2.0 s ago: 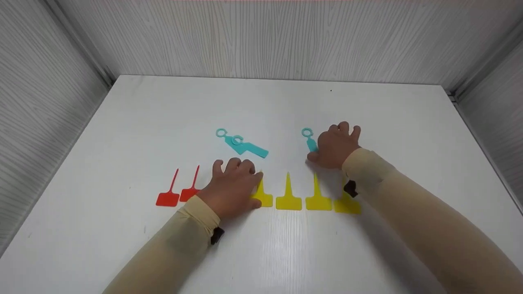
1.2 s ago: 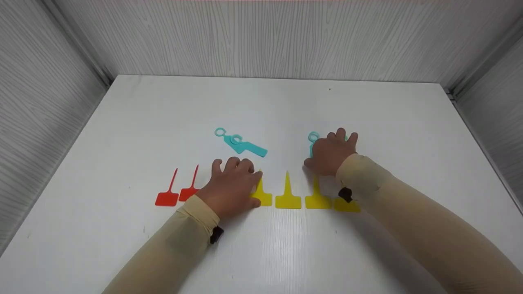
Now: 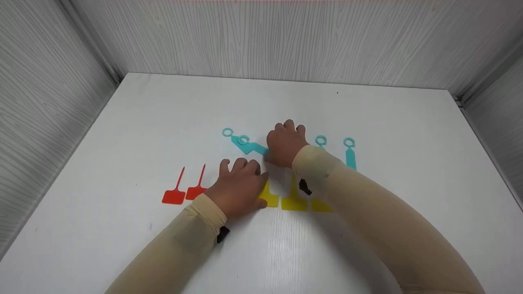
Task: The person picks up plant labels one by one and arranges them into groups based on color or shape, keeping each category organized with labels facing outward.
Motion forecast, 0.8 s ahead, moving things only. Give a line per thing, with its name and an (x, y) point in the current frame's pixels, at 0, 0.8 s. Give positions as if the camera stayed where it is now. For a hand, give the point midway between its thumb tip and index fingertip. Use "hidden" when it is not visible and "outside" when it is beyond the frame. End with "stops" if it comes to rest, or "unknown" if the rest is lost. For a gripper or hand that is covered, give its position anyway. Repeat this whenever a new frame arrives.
teal ring-top plant label: (258, 149) (280, 147)
right hand: (267, 146) (283, 147)

